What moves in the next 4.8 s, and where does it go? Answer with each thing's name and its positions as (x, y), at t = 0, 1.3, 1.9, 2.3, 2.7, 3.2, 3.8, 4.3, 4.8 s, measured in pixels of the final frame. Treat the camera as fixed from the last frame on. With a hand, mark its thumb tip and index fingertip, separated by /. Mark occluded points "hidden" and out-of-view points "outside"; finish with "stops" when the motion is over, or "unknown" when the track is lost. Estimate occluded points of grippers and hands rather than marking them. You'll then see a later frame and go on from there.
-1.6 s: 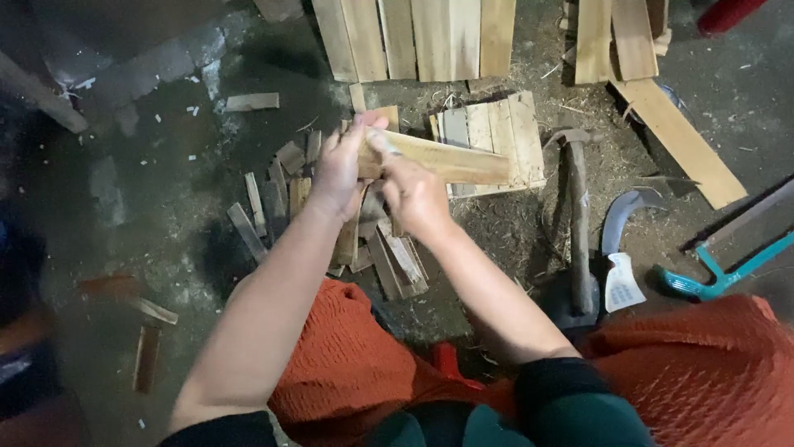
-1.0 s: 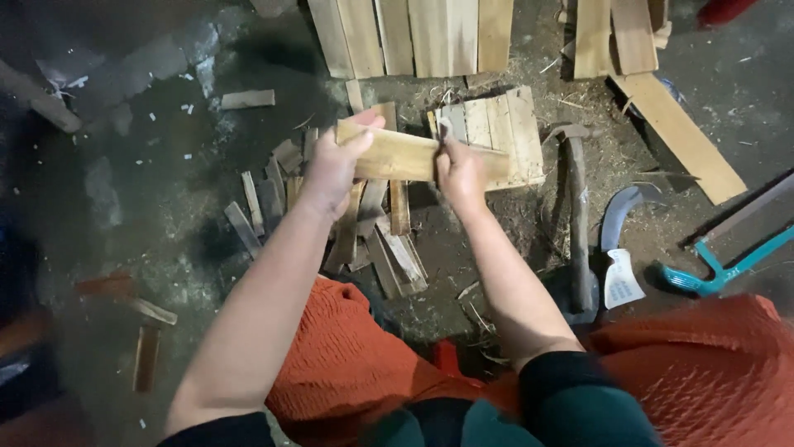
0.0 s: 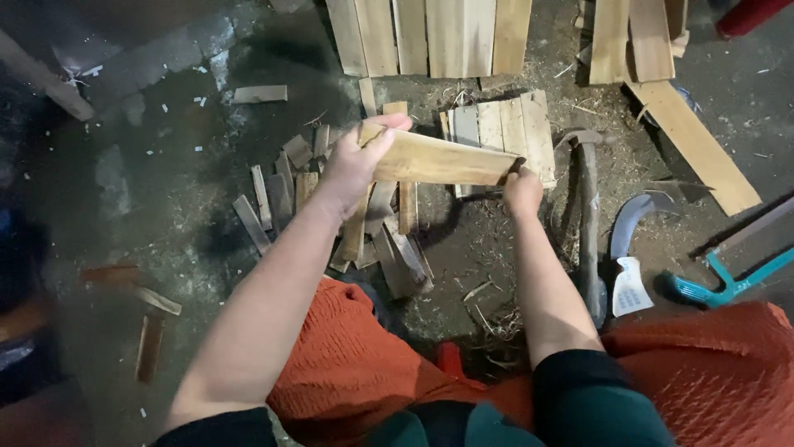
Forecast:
short wooden plank: (437, 159) (443, 158) (442, 159) (441, 157) (445, 156) (443, 157) (443, 157) (438, 164) (418, 169)
reddish sandpaper piece: (515, 166) (482, 156) (513, 161) (453, 136) (418, 131) (512, 166) (510, 151) (507, 148) (452, 159)
left hand: (395, 128)/(400, 113) (372, 108)/(385, 114) (403, 126)/(405, 118) (389, 107)/(397, 116) (385, 103)/(392, 114) (392, 112)/(398, 111) (410, 130)/(410, 112) (398, 178)/(393, 173) (431, 153)/(398, 102)
right hand: (513, 176)/(513, 174) (470, 169)/(470, 158) (501, 171)/(502, 162) (442, 159)/(439, 150) (410, 164)/(411, 159) (500, 173)/(502, 164) (498, 153)/(500, 145) (509, 154)/(507, 148) (457, 172)/(456, 170)

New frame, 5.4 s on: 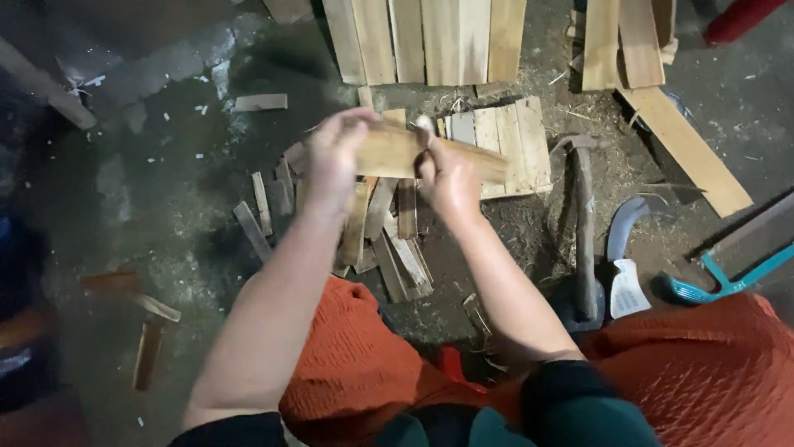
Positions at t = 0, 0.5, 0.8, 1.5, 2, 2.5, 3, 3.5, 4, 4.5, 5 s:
short wooden plank: (416, 153) (418, 153) (425, 156) (429, 158) (430, 162) (434, 168) (439, 167) (423, 153) (434, 157) (415, 161) (420, 162)
reddish sandpaper piece: (424, 130) (449, 142) (403, 146) (397, 150) (477, 163) (497, 174) (504, 178) (433, 136) (381, 143) (430, 132) (479, 164)
left hand: (365, 126)/(373, 113) (345, 106)/(369, 114) (345, 106)/(368, 116) (355, 107)/(375, 118) (378, 121)/(386, 120) (395, 142)/(404, 125) (401, 143)/(408, 125) (361, 100)/(385, 108) (340, 107)/(394, 102) (338, 111)/(395, 106) (358, 116)/(386, 116)
right hand: (430, 154)/(425, 135) (451, 135)/(446, 170) (406, 157)/(399, 179) (399, 179)/(394, 163) (463, 174)/(463, 159) (497, 177)/(497, 167) (504, 186)/(501, 178) (429, 172)/(420, 162) (384, 169)/(374, 151) (424, 151)/(421, 150) (477, 173)/(473, 167)

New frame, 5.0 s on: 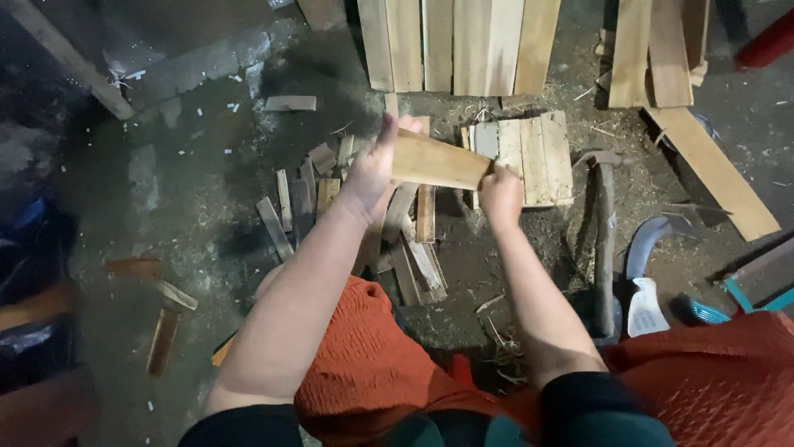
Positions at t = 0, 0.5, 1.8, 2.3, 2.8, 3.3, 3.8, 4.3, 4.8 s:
short wooden plank: (440, 163) (448, 164) (458, 166) (458, 157) (453, 159) (444, 158) (443, 160) (426, 154) (420, 151)
reddish sandpaper piece: (495, 169) (511, 177) (516, 185) (413, 145) (421, 147) (497, 178) (487, 162) (455, 166) (446, 165)
left hand: (384, 113)/(409, 115) (424, 160)/(417, 129) (423, 165)/(427, 134) (396, 103)/(416, 115) (392, 104)/(407, 117) (380, 103)/(398, 114) (385, 106)/(399, 120) (443, 144)/(431, 118) (439, 156)/(440, 125)
right hand: (493, 178)/(489, 171) (507, 183)/(509, 171) (516, 189)/(518, 184) (409, 171)/(405, 158) (422, 179)/(414, 157) (488, 189)/(489, 173) (487, 177)/(482, 167) (471, 155)/(472, 151) (443, 169)/(451, 159)

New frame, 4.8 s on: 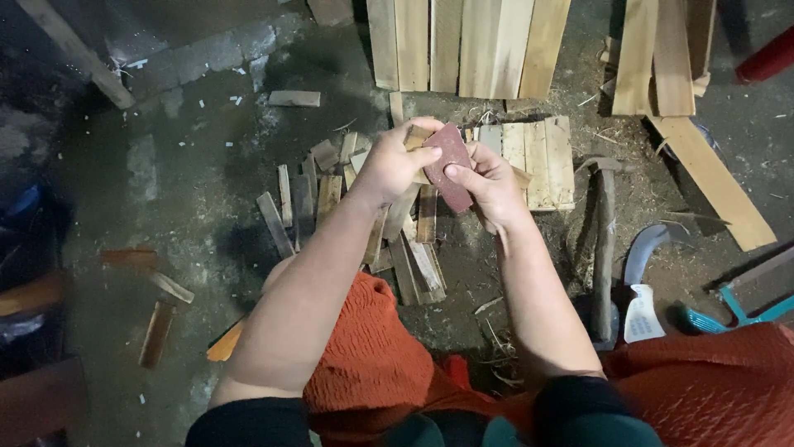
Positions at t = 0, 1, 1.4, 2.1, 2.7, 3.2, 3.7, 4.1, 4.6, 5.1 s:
short wooden plank: (424, 151) (466, 165) (457, 161) (453, 161) (440, 160) (440, 159) (444, 163) (443, 167) (452, 169) (449, 168)
reddish sandpaper piece: (449, 166) (416, 138) (417, 134) (412, 146) (431, 165) (433, 156) (480, 162) (502, 188) (513, 189) (512, 197)
left hand: (443, 157)/(444, 127) (389, 102)/(428, 112) (374, 99)/(417, 122) (379, 99)/(413, 115) (377, 104)/(384, 118) (396, 135)/(390, 115) (400, 144)/(399, 121) (413, 153)/(412, 128) (419, 157)/(424, 127) (410, 150)/(410, 125)
right hand: (447, 170)/(455, 161) (421, 185)/(408, 145) (432, 168)/(410, 140) (428, 180)/(402, 157) (436, 198)/(421, 170) (439, 189)/(423, 161) (479, 188)/(473, 159) (500, 197)/(504, 182) (508, 199)/(510, 191) (507, 211)/(506, 200)

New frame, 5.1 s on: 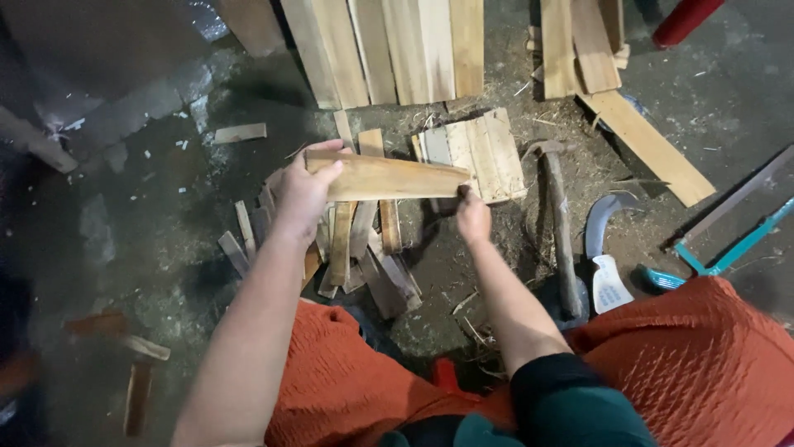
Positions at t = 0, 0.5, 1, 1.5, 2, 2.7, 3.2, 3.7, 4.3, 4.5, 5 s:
short wooden plank: (387, 178) (399, 177) (407, 163) (400, 156) (386, 163) (395, 162) (382, 165) (382, 163) (390, 166) stops
reddish sandpaper piece: (465, 190) (473, 189) (465, 153) (327, 158) (389, 150) (342, 156) (416, 172) (463, 190) (459, 184) (422, 161) (447, 171)
left hand: (345, 167)/(341, 143) (347, 183)/(347, 162) (363, 179)/(365, 161) (287, 114)/(318, 103) (286, 119)/(308, 109) (325, 120)/(318, 111) (322, 126)/(307, 121) (313, 142)/(301, 123) (336, 150)/(323, 120) (338, 147)/(324, 116) (350, 150)/(335, 117)
right hand: (463, 204)/(460, 194) (471, 196)/(470, 189) (465, 163)/(457, 145) (331, 180)/(330, 200) (384, 165)/(379, 149) (344, 193)/(328, 165) (412, 187)/(412, 168) (465, 207)/(461, 196) (461, 193)/(459, 184) (422, 171)/(417, 149) (444, 173)/(446, 161)

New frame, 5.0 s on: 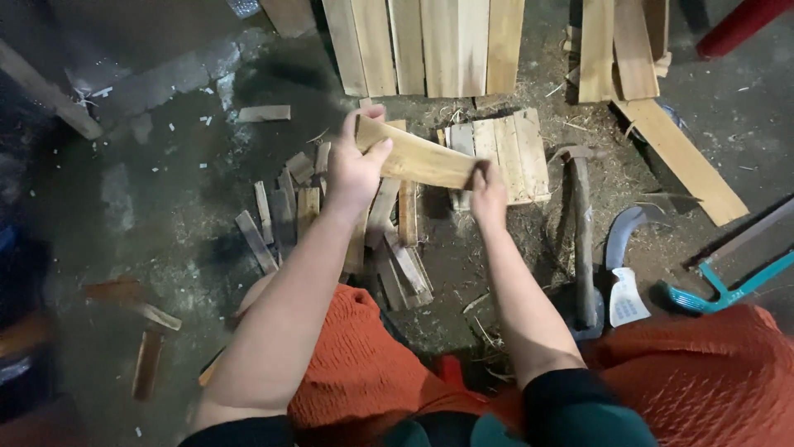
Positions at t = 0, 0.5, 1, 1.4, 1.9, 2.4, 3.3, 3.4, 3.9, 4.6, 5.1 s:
short wooden plank: (419, 159) (428, 160) (400, 70) (362, 28) (388, 35) stops
reddish sandpaper piece: (480, 171) (504, 174) (615, 113) (618, 156) (578, 100) (582, 108) (569, 36) (544, 57) (453, 73) (475, 168) (425, 158)
long pale wooden plank: (595, 51) (595, 51) (595, 51) (595, 51) (595, 51) outside (666, 138) (537, 165) (369, 120) (372, 134) (361, 140)
left hand: (390, 141)/(380, 106) (392, 160)/(383, 124) (403, 20)/outside outside (405, 68)/(404, 6) (390, 265)/(400, 261) (486, 194)/(477, 122) (543, 172)/(501, 81) (366, 98)/(292, 59) (304, 115)/(272, 52) (273, 101)/(266, 73)
right hand: (477, 173)/(479, 161) (499, 180)/(501, 174) (612, 126)/(603, 126) (625, 164)/(622, 166) (586, 104)/(579, 104) (592, 109)/(584, 110) (604, 31)/(596, 35) (566, 48)/(559, 60) (463, 102)/(455, 67) (483, 178)/(464, 159) (438, 194)/(415, 167)

